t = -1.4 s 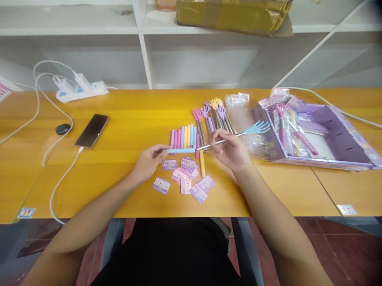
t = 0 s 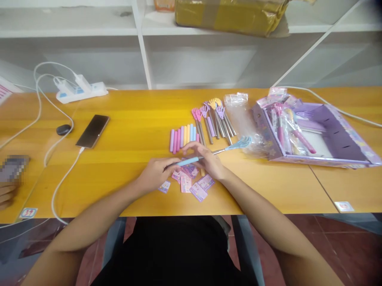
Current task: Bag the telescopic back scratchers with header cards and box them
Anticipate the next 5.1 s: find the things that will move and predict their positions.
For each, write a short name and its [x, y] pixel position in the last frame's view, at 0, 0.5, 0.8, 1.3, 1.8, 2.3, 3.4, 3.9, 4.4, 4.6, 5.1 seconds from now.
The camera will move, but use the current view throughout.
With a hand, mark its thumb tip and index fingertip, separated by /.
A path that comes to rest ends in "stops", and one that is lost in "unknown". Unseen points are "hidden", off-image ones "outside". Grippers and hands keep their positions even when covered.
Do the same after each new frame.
light blue handle grip: [187, 161] [183, 158] [182, 159] [184, 162] [185, 164] [185, 166] [170, 152] [178, 182] [150, 183] [139, 183] [114, 184]
blue-claw telescopic back scratcher: [216, 153] [206, 152] [203, 152] [203, 157] [202, 158] [201, 160] [189, 147] [188, 183] [194, 167] [198, 173] [199, 179]
left hand: [179, 167]/[183, 167] [177, 162]/[176, 167] [172, 164]/[174, 166] [175, 168]/[180, 165] [175, 171]/[185, 163] [178, 171]/[184, 164] [163, 156]/[161, 160] [173, 186]/[178, 180] [105, 174]/[115, 172] [110, 182]/[117, 174] [109, 186]/[118, 183]
right hand: [197, 148]/[183, 153] [242, 127]/[215, 139] [230, 131]/[208, 143] [222, 139]/[206, 154] [217, 142]/[199, 160] [213, 145]/[197, 161] [201, 153]/[208, 124] [199, 183]/[194, 183] [279, 163]/[277, 168] [281, 167]/[281, 169] [282, 174]/[280, 174]

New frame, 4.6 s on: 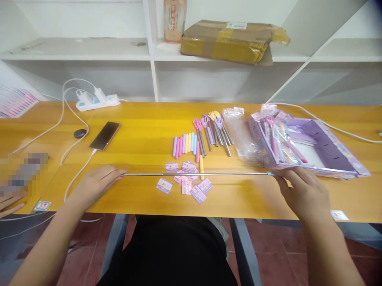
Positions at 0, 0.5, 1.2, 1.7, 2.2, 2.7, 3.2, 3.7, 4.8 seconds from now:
light blue handle grip: [144, 181] [121, 181] [168, 185] [166, 182] [116, 176] [127, 180] [153, 189] [173, 192] [130, 177]
blue-claw telescopic back scratcher: [198, 174] [199, 180] [183, 186] [186, 182] [212, 182] [206, 181] [198, 187] [185, 190] [203, 183]
left hand: [119, 178]/[125, 172] [117, 182]/[125, 180] [160, 187]/[168, 184] [156, 183]/[163, 180] [109, 178]/[118, 174] [123, 182]/[128, 178] [149, 190]/[154, 186] [170, 195]/[173, 190] [125, 178]/[130, 176]
right hand: [275, 172]/[275, 174] [276, 179]/[275, 179] [203, 188]/[195, 187] [214, 183]/[210, 183] [306, 184]/[310, 188] [285, 183]/[285, 181] [243, 186]/[237, 185] [201, 190]/[194, 190] [273, 189]/[276, 190]

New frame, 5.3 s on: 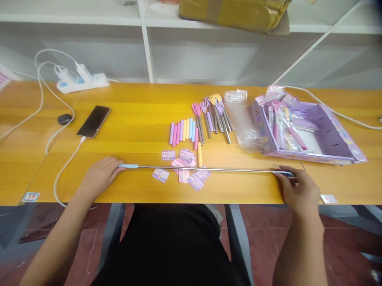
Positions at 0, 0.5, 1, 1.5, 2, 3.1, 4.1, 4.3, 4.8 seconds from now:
light blue handle grip: [127, 166] [148, 174] [170, 165] [169, 139] [160, 133] [170, 145] [215, 136] [201, 136] [197, 146]
blue-claw telescopic back scratcher: [206, 169] [202, 168] [188, 162] [180, 124] [168, 119] [179, 131] [225, 114] [196, 126] [184, 141]
clear plastic bag: [241, 118] [241, 118] [241, 118] [241, 118] [242, 114] [160, 127] [146, 128] [142, 126] [137, 129]
left hand: [123, 169]/[122, 165] [143, 177]/[142, 174] [164, 168]/[165, 164] [167, 143]/[166, 149] [163, 137]/[162, 139] [178, 162]/[178, 160] [150, 132]/[151, 135] [141, 125]/[142, 130] [141, 123]/[141, 131]
right hand: [277, 172]/[280, 169] [257, 167]/[253, 165] [212, 161]/[202, 157] [229, 119]/[227, 117] [239, 125]/[248, 118] [186, 153]/[192, 153] [220, 124]/[216, 127] [200, 140]/[202, 139] [189, 147]/[194, 145]

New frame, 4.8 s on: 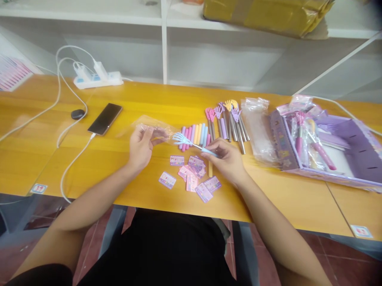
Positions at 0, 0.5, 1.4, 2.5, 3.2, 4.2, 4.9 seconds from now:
light blue handle grip: [210, 153] [207, 155] [197, 148] [179, 161] [178, 153] [184, 162] [187, 168]
blue-claw telescopic back scratcher: [196, 146] [192, 147] [182, 140] [168, 148] [167, 143] [174, 146] [182, 153]
clear plastic bag: [150, 131] [165, 137] [165, 131] [158, 133] [164, 137] [167, 132] [180, 146]
left hand: [154, 124]/[152, 132] [175, 143]/[176, 146] [162, 128]/[161, 136] [189, 166]/[188, 167] [188, 161]/[185, 165] [190, 173]/[186, 179] [187, 163]/[185, 166]
right hand: [201, 153]/[206, 152] [198, 154]/[203, 154] [210, 159]/[211, 154] [191, 166]/[193, 165] [190, 167]/[190, 154] [192, 172]/[192, 169] [193, 178]/[196, 175]

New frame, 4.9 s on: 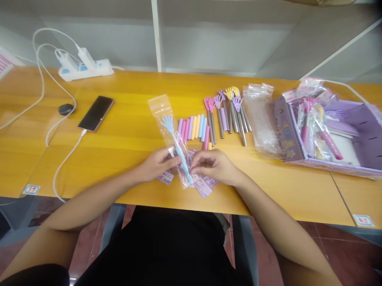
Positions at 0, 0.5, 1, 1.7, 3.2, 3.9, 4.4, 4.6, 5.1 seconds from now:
light blue handle grip: [184, 164] [188, 206] [174, 212] [172, 223] [174, 223] stops
blue-claw telescopic back scratcher: [177, 149] [182, 188] [175, 194] [173, 205] [177, 205] stops
clear plastic bag: [173, 141] [183, 191] [174, 199] [173, 204] [177, 204] [176, 206] stops
purple header card: [195, 158] [195, 158] [194, 155] [194, 160] [192, 148] [189, 154] [186, 156] stops
left hand: [183, 158]/[181, 161] [176, 142]/[172, 146] [181, 153]/[178, 155] [180, 149]/[175, 155] [185, 161]/[182, 149] [183, 155]/[184, 150] [183, 156]/[184, 151] [183, 158]/[184, 151] [182, 153]/[183, 153]
right hand: [189, 175]/[193, 171] [206, 213]/[202, 205] [196, 157]/[199, 153] [194, 162]/[197, 157] [197, 152]/[203, 146] [193, 158]/[197, 144] [192, 160]/[197, 140] [193, 158]/[198, 140] [191, 161]/[196, 142]

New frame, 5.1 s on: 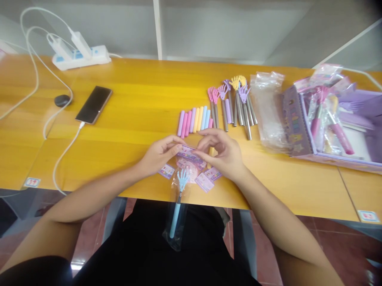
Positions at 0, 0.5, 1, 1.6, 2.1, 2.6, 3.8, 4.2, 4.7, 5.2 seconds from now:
light blue handle grip: [175, 220] [175, 220] [174, 222] [175, 220] [175, 220] [174, 222] hidden hidden [324, 130] [324, 130]
blue-claw telescopic back scratcher: [178, 203] [178, 203] [177, 203] [178, 203] [179, 202] [178, 205] [334, 113] outside stops
clear plastic bag: [178, 201] [178, 201] [177, 202] [178, 201] [179, 201] [178, 202] [333, 111] outside stops
purple header card: [188, 153] [188, 156] [187, 159] [187, 158] [189, 155] [188, 161] hidden hidden hidden hidden
purple handle grip: [181, 123] [181, 123] [181, 123] [181, 123] [181, 123] [181, 123] [181, 123] [181, 123] [177, 120] [169, 129]
left hand: [183, 147]/[185, 147] [184, 151]/[185, 148] [187, 155]/[187, 150] [189, 168]/[191, 155] [186, 162]/[189, 155] [189, 176]/[192, 158] [170, 136]/[174, 136] [174, 145]/[179, 141] [174, 140]/[180, 127] [162, 133]/[163, 134]
right hand: [193, 155]/[198, 135] [194, 153]/[195, 138] [191, 157]/[192, 142] [200, 152]/[196, 142] [190, 161]/[184, 145] [191, 169]/[180, 147] [325, 122]/[317, 117] [324, 111]/[322, 102] [244, 115]/[249, 116] [244, 117]/[246, 120]

